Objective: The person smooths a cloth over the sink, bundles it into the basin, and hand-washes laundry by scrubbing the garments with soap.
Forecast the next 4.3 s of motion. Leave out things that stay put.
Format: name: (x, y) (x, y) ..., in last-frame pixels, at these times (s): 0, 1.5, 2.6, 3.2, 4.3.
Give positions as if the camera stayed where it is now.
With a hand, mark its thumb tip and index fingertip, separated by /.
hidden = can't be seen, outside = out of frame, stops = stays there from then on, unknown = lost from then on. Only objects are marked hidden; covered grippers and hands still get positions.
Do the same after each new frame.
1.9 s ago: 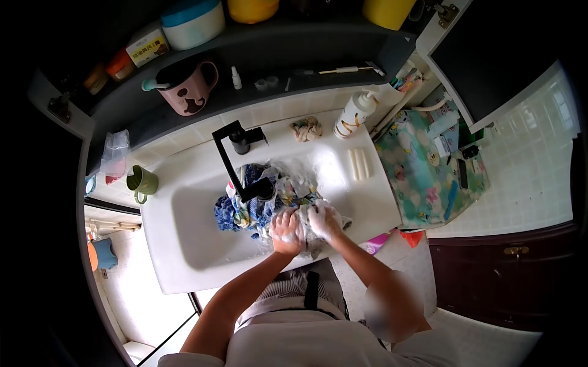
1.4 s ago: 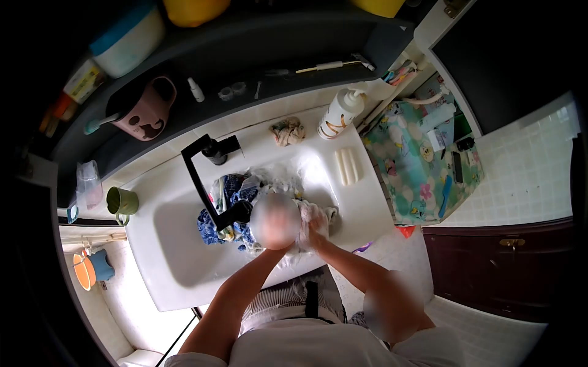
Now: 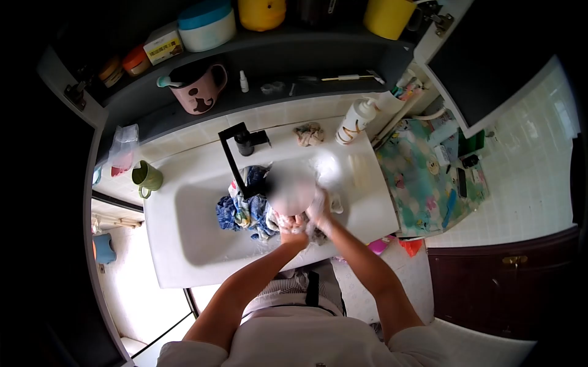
beige-green speckled garment: (311, 217) (298, 216) (310, 211) (299, 219) (305, 211)
left hand: (311, 224)/(297, 206) (306, 223)/(310, 205) (306, 211)/(297, 187) (295, 230)/(283, 217) (306, 217)/(306, 199)
right hand: (300, 184)/(298, 185) (302, 218)/(314, 207) (302, 179)/(310, 176) (316, 210)/(317, 197) (308, 214)/(315, 206)

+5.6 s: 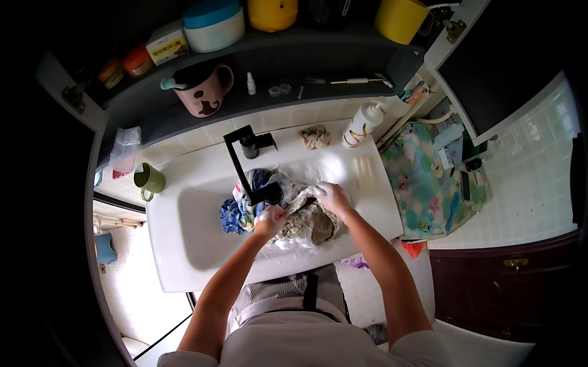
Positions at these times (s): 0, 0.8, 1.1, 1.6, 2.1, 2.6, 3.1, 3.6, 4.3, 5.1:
beige-green speckled garment: (309, 218) (347, 163) (379, 191) (320, 202) (307, 201) (306, 203) (307, 206) (308, 213) (284, 225) (285, 225)
left hand: (290, 217)/(283, 214) (333, 210)/(322, 185) (307, 179)/(306, 164) (309, 209)/(317, 208) (301, 218)/(300, 207) (302, 184)/(294, 170) (303, 186)/(286, 178) (288, 222)/(290, 215) (166, 235)/(174, 220) (279, 249)/(267, 225)
right hand: (309, 194)/(313, 190) (429, 137)/(400, 119) (450, 187)/(433, 174) (340, 224)/(338, 222) (306, 209)/(313, 192) (304, 199)/(305, 191) (308, 197)/(309, 189) (332, 213)/(338, 208) (368, 172)/(366, 160) (309, 242)/(300, 214)

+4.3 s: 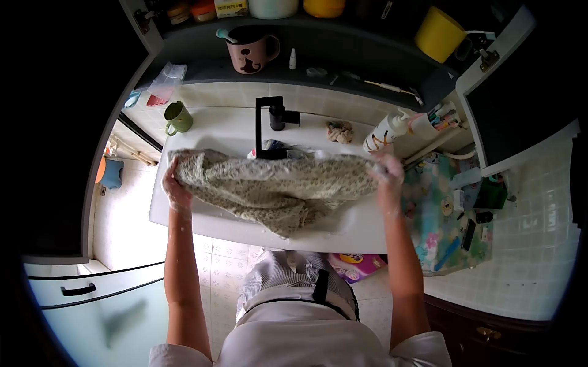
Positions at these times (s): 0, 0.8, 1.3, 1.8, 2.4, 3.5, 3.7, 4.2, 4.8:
beige-green speckled garment: (277, 187) (282, 197) (281, 198) (281, 200) (279, 198) (322, 186) (325, 187) (316, 192) (315, 197)
left hand: (173, 161)/(185, 151) (267, 216)/(265, 190) (261, 205)/(257, 199) (260, 208)/(252, 202) (259, 199)/(250, 202) (311, 180)/(305, 174) (323, 176)/(325, 164) (311, 174)/(310, 166) (328, 212)/(320, 188)
right hand: (372, 170)/(374, 158) (297, 221)/(299, 192) (325, 192)/(325, 196) (324, 196)/(323, 190) (317, 202)/(322, 197) (332, 208)/(336, 203) (333, 185)/(336, 180) (318, 179)/(319, 174) (316, 171)/(318, 160)

